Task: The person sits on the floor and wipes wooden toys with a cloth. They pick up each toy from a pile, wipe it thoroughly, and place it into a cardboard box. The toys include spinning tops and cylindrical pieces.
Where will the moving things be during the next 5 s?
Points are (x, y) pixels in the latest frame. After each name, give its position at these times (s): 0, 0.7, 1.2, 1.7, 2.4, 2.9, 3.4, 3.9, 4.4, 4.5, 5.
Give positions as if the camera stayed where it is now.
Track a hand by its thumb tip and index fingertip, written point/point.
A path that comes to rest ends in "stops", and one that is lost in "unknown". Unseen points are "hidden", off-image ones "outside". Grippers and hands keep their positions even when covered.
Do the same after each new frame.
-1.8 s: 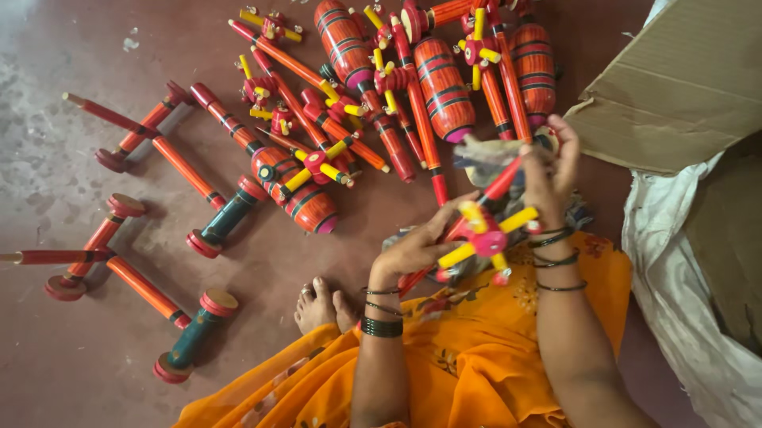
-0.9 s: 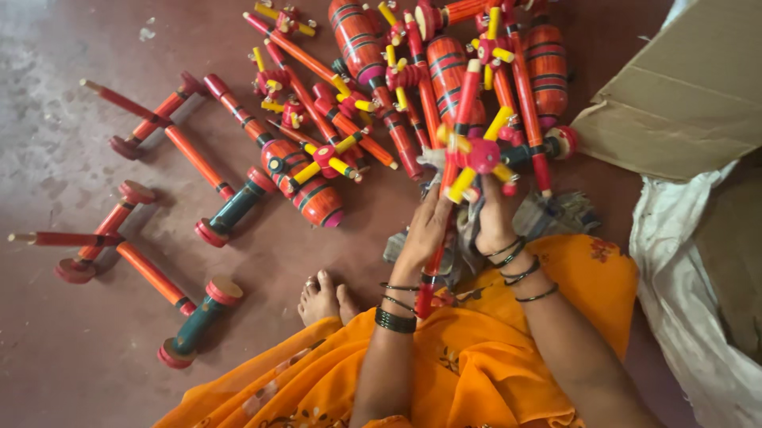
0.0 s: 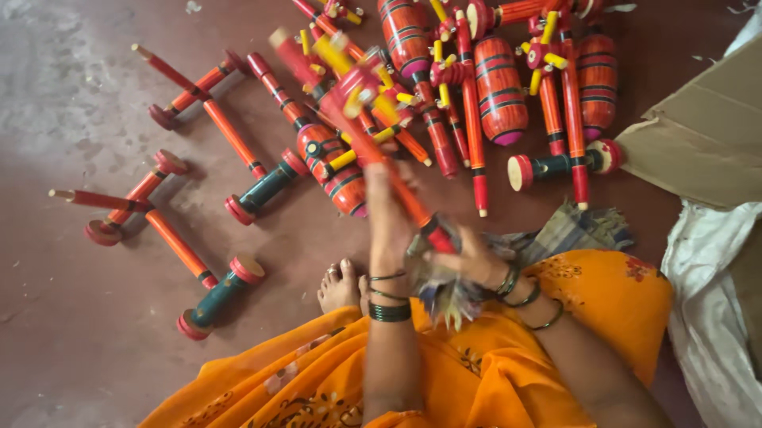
grey checked cloth: (458, 279) (467, 256) (517, 245) (516, 242) (536, 239) (503, 237) (494, 252) (547, 190) (652, 151) (684, 171) (587, 211)
red stick with yellow-spoked spinner: (375, 160) (397, 133) (397, 144) (402, 135) stops
red stick with yellow-spoked spinner: (573, 105) (573, 105) (573, 105) (575, 85) (589, 80) (337, 163) (367, 137) (503, 151) (563, 228) (561, 232) (587, 221)
left hand: (378, 166)/(389, 149) (457, 191)/(444, 172) (447, 186)/(432, 168) (449, 185)/(431, 169) (449, 170)/(433, 157) (357, 174)/(367, 164) (373, 177)/(413, 171) (486, 186)/(503, 207) (537, 227)/(515, 264) (546, 239)/(533, 258) (516, 244)/(492, 230)
right hand: (430, 256)/(430, 222) (442, 208)/(455, 180) (568, 175)/(610, 154) (571, 190)/(607, 160) (589, 203)/(591, 173) (441, 255)/(442, 214) (429, 265)/(429, 229) (569, 211)/(553, 161) (663, 169)/(724, 142) (712, 159)/(748, 132) (752, 185)/(719, 139)

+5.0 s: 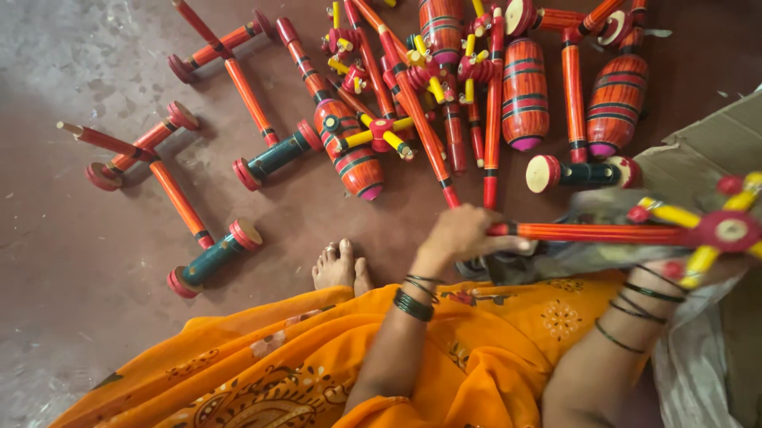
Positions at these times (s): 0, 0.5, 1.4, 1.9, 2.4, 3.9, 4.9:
grey checked cloth: (595, 226) (512, 185) (498, 213) (538, 228) (653, 263) (612, 264) (656, 252)
red stick with yellow-spoked spinner: (595, 234) (555, 141) (391, 104) (389, 106) (397, 103) stops
left hand: (521, 248)/(498, 232) (517, 208)/(510, 182) (425, 160)/(427, 146) (445, 168)/(433, 144) (497, 192)/(486, 162) outside/(735, 336) outside
right hand: outside/(738, 172) (531, 185)/(554, 158) (507, 185)/(513, 162) (550, 176)/(570, 150) outside outside outside

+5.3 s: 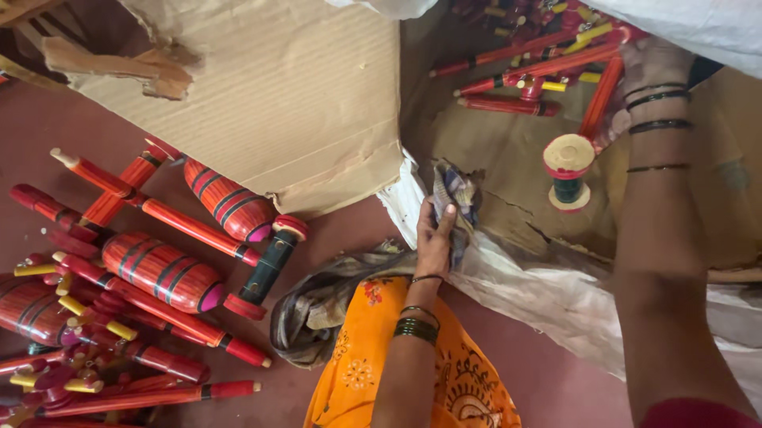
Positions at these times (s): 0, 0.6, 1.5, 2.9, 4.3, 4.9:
grey checked cloth: (363, 271) (354, 290) outside outside outside outside
green wheeled roller with orange handle: hidden (538, 179) outside outside outside (107, 412)
left hand: (452, 207)/(450, 198) (433, 236)/(426, 218) outside outside outside outside
right hand: outside (499, 307)/(505, 303) outside outside outside outside

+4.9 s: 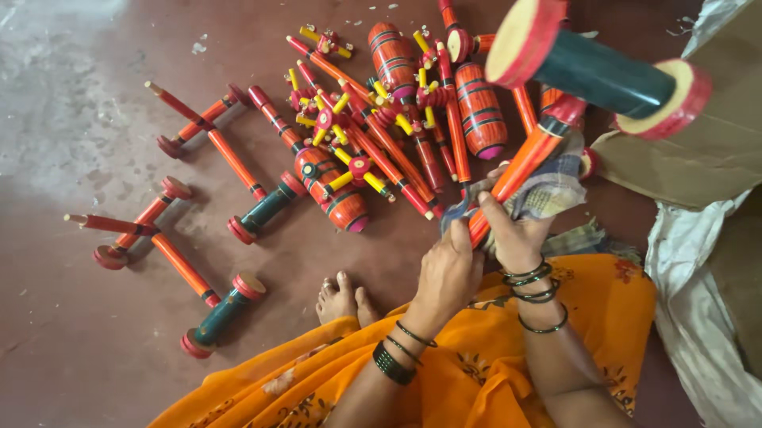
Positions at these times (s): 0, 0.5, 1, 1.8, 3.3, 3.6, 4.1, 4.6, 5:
grey checked cloth: (548, 188) (513, 242) (594, 209) (502, 205) (494, 267) (504, 248) (592, 162) (613, 143) (520, 147)
green wheeled roller with orange handle: (554, 128) (614, 200) (579, 163) (483, 150) (491, 222) (500, 186) (526, 204) (551, 201) (479, 168)
left hand: (480, 250)/(467, 225) (507, 282)/(496, 306) (477, 254)/(472, 236) (451, 228)/(438, 211) (427, 229)/(416, 228) (451, 231)/(437, 223) (500, 246)/(509, 249) (506, 256)/(507, 254) (473, 231)/(487, 230)
right hand: (484, 198)/(507, 169) (618, 201)/(611, 179) (542, 167)/(567, 156) (441, 203)/(456, 206) (587, 172)/(502, 177) (585, 172)/(569, 155) (557, 165)/(622, 156) (603, 168)/(636, 145) (480, 195)/(510, 154)

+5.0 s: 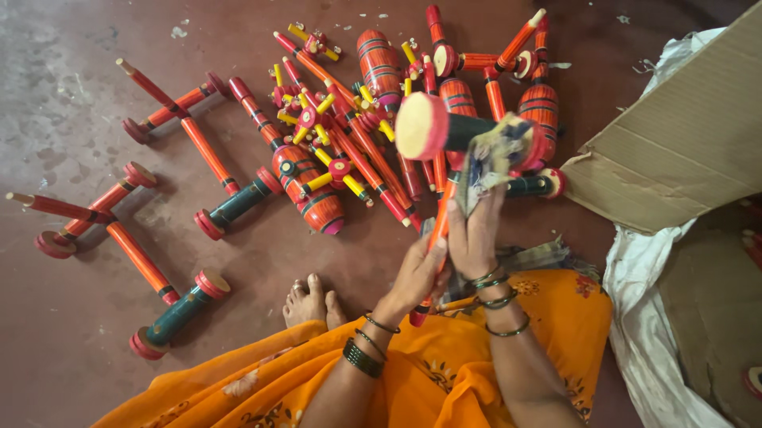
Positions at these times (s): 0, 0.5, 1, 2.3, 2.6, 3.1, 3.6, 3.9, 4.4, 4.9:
grey checked cloth: (494, 160) (495, 196) (494, 221) (482, 140) (415, 182) (485, 226) (456, 241) (439, 258) (496, 199) (462, 167)
green wheeled roller with orange handle: (454, 178) (463, 185) (434, 175) (445, 198) (421, 190) (422, 184) (446, 203) (417, 206) (433, 226) (433, 238)
left hand: (444, 239)/(457, 240) (442, 242)/(449, 267) (421, 219)/(422, 228) (428, 232)/(442, 269) (399, 223)/(432, 261) (397, 217)/(420, 263) (427, 224)/(425, 241) (420, 218)/(410, 212) (426, 223)/(443, 238) (435, 233)/(449, 243)
right hand: (453, 203)/(484, 166) (442, 216)/(448, 201) (567, 212)/(581, 178) (454, 214)/(462, 173) (433, 220)/(412, 199) (518, 197)/(533, 160) (539, 180)/(530, 151) (507, 192)/(488, 194) (567, 199)/(528, 177) (492, 180)/(490, 163)

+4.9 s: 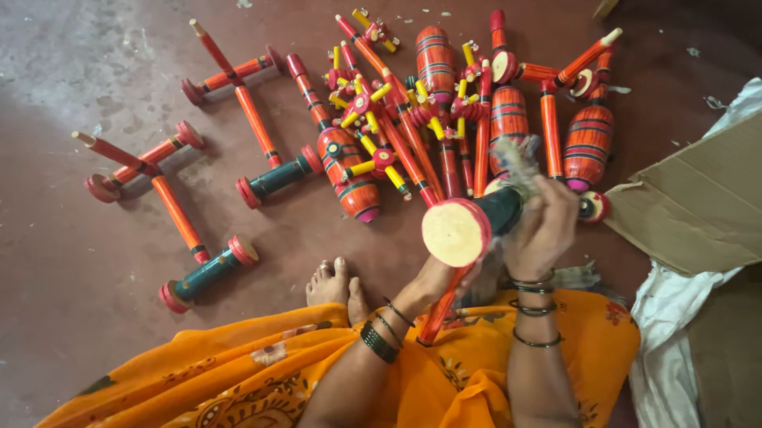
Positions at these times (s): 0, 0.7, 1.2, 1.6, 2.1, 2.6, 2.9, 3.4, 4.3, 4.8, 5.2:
grey checked cloth: (514, 178) (513, 184) (420, 248) (443, 246) (446, 166) (529, 174) (434, 184) (425, 197) (440, 197) (477, 215) (445, 233)
green wheeled roller with orange handle: (470, 244) (438, 227) (405, 204) (399, 196) (395, 218) (418, 213) (406, 222) (405, 220) (410, 218) (407, 192) (415, 193)
left hand: (472, 240)/(483, 251) (427, 200)/(450, 219) (398, 187)/(425, 207) (389, 181)/(403, 188) (366, 198)/(416, 215) (449, 224)/(432, 196) (431, 227)/(425, 195) (411, 226)/(411, 187) (427, 227)/(411, 176) (410, 202)/(397, 160) (412, 203)/(374, 163)
right hand: (544, 196)/(543, 179) (527, 200)/(538, 178) (434, 203)/(478, 159) (456, 202)/(468, 195) (458, 210)/(462, 181) (522, 209)/(542, 178) (427, 221)/(437, 181) (418, 236)/(424, 208) (418, 232)/(448, 196) (501, 205)/(518, 174) (425, 232)/(435, 194)

